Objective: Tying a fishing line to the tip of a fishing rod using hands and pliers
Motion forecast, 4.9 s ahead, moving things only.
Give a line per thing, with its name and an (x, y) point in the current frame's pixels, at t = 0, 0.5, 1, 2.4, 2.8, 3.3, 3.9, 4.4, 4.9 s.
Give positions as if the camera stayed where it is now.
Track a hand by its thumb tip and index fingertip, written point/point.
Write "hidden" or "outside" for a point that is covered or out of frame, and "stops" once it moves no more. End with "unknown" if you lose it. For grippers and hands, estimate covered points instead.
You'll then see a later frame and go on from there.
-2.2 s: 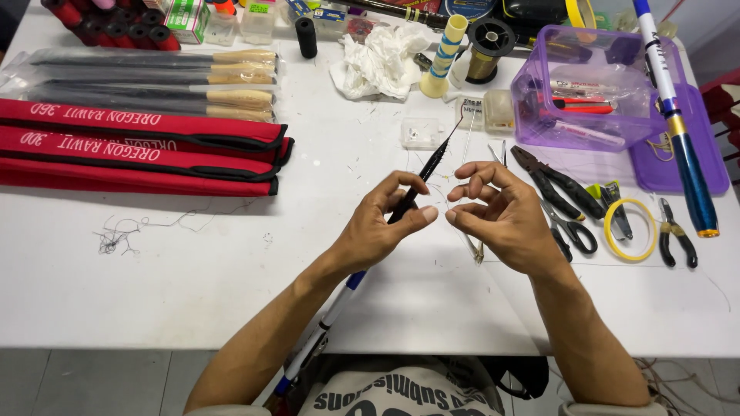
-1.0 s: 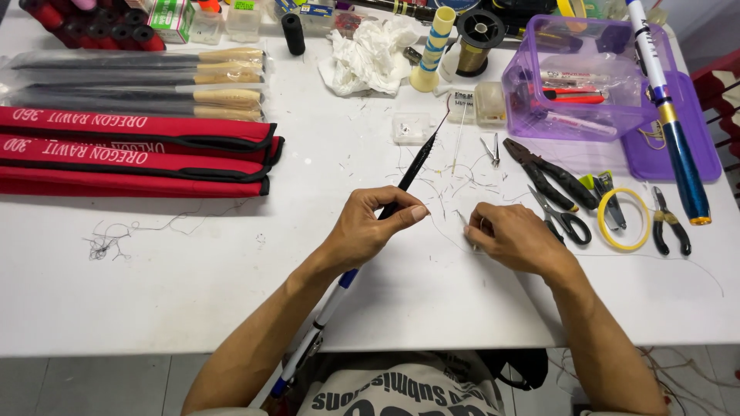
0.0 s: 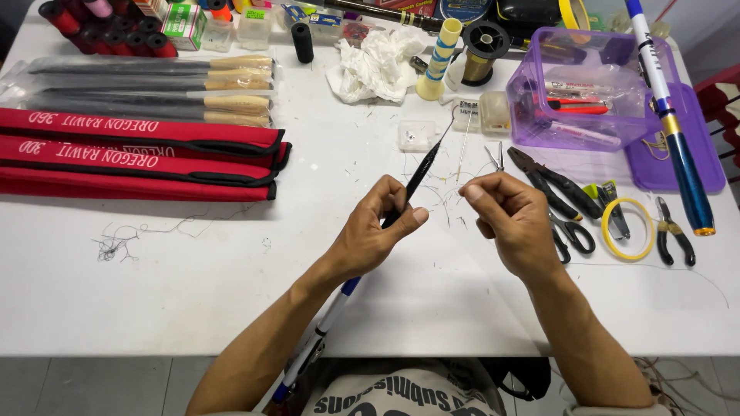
telescopic fishing rod with black tip and blue-white body: (391, 218) (397, 226) (396, 237) (394, 241) (388, 240) (389, 249) (396, 255) (402, 241) (404, 241)
thin fishing line: (458, 193) (447, 184) (437, 203) (435, 212) (428, 223) (436, 211) (437, 210) (439, 204) (440, 204)
left hand: (422, 214)/(410, 213) (419, 205)/(428, 201) (425, 215)/(426, 205) (423, 220)/(426, 189) (415, 217)/(420, 190) (413, 217)/(429, 198) (421, 220)/(423, 200) (431, 217)/(428, 195) (432, 196)/(433, 200)
right hand: (469, 190)/(461, 189) (453, 188)/(452, 185) (440, 204)/(438, 205) (439, 216)/(464, 192) (432, 227)/(458, 170) (443, 214)/(431, 193) (441, 209)/(430, 202) (441, 204)/(433, 203) (443, 204)/(436, 204)

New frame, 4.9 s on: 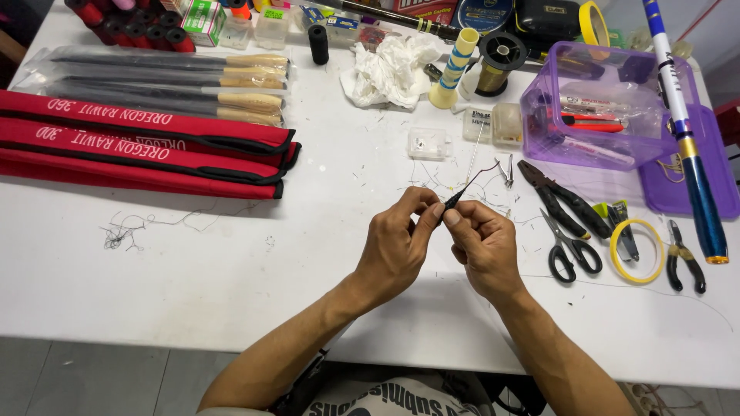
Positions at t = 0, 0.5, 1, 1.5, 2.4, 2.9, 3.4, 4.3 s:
thin fishing line: (445, 213) (450, 218) (456, 225) stops
right hand: (449, 213)/(442, 212) (455, 216)/(451, 207) (465, 228)/(469, 212) (457, 228)/(450, 227) stops

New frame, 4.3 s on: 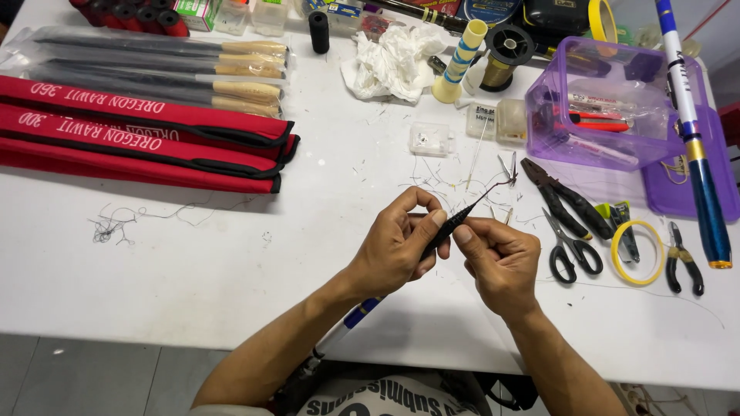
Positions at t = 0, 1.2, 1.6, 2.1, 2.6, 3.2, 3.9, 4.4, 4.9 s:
telescopic fishing rod with black tip and blue-white body: (416, 255) (405, 235) (399, 231) (403, 235) (404, 236) (408, 236) (411, 239) stops
left hand: (441, 212)/(444, 218) (438, 220)/(442, 194) (427, 208)/(435, 189) (433, 217)/(440, 198) (427, 211)/(446, 202) (431, 214)/(446, 211) stops
right hand: (461, 229)/(452, 226) (473, 222)/(464, 226) (475, 220)/(468, 226) (476, 223)/(468, 231) stops

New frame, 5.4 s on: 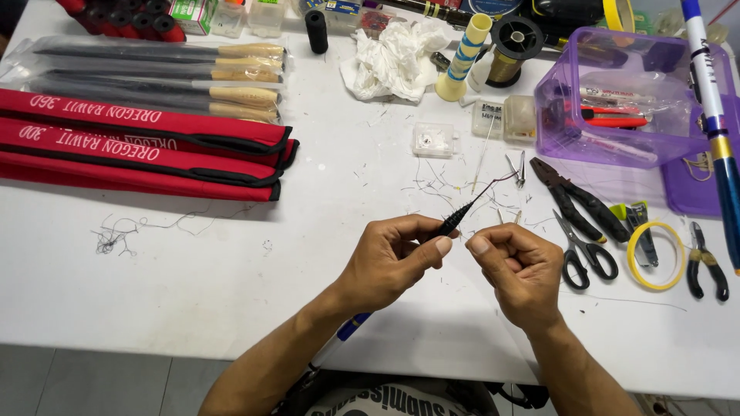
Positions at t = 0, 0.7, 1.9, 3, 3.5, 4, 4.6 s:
telescopic fishing rod with black tip and blue-white body: (414, 259) (397, 260) (401, 270) (410, 275) stops
thin fishing line: (465, 240) (470, 265) (513, 299) (499, 294) stops
gold metal nail clipper: (509, 218) (509, 218) (509, 218) (486, 234) (480, 235) (477, 238) (477, 243)
left hand: (446, 243)/(456, 236) (442, 233)/(441, 252) (445, 238)/(429, 263) (452, 237)/(443, 250) stops
right hand: (478, 240)/(472, 248) (480, 224)/(479, 199) (508, 201)/(510, 195) (482, 257)/(512, 228) (477, 258)/(505, 227) (476, 262)/(502, 232) (471, 262)/(493, 241)

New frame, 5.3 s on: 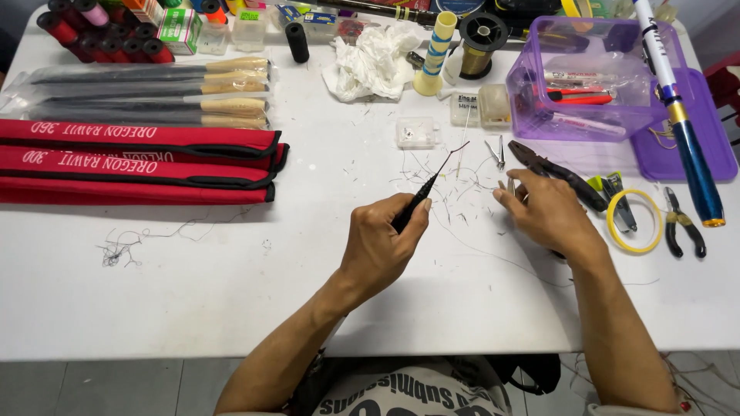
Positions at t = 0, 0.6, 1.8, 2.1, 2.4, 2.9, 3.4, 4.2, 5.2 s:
telescopic fishing rod with black tip and blue-white body: (391, 236) (389, 233) (391, 233) (395, 235) (397, 234) (398, 234) (403, 237) (411, 247) (415, 251)
thin fishing line: (509, 261) (446, 223) (488, 237) (492, 238) (496, 241) (494, 241) (491, 240) (482, 239) (465, 232)
gold metal nail clipper: (510, 187) (502, 209) stops
left hand: (421, 205)/(423, 223) (423, 204)/(426, 221) (424, 219)/(404, 214) (423, 215)/(421, 224) (430, 225)/(417, 216) (429, 224)/(414, 216) (433, 226)/(427, 218) (432, 221)/(443, 230) (435, 224)/(448, 236)
right hand: (500, 195)/(510, 176) (459, 223)/(440, 214) (501, 241)/(495, 248) (506, 242)/(499, 247) (509, 244)/(503, 251) (508, 246)/(502, 250) (503, 245)/(497, 251) (495, 242)/(486, 245) (478, 231)/(469, 235)

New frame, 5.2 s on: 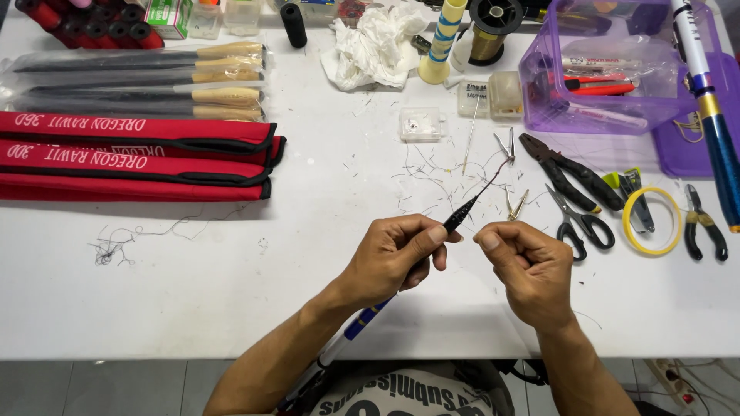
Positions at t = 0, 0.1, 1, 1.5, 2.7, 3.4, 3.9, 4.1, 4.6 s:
thin fishing line: (473, 236) (470, 230) (471, 237) (486, 242) (492, 251) (486, 260) (494, 253) (477, 262) (482, 265)
left hand: (440, 229)/(454, 240) (440, 229)/(457, 241) (435, 229)/(458, 234) (441, 240)/(435, 244) (447, 219)/(448, 260) (444, 215)/(442, 256) (441, 217)/(440, 256) (440, 221)/(452, 251) (451, 253)/(419, 239)
right hand: (487, 234)/(477, 238) (488, 232)/(476, 234) (482, 248)/(479, 240) (503, 250)/(501, 252) (511, 263)/(510, 265) (507, 276)/(503, 270) (515, 266)/(513, 262) (493, 277)/(489, 273) (498, 282)/(495, 278)

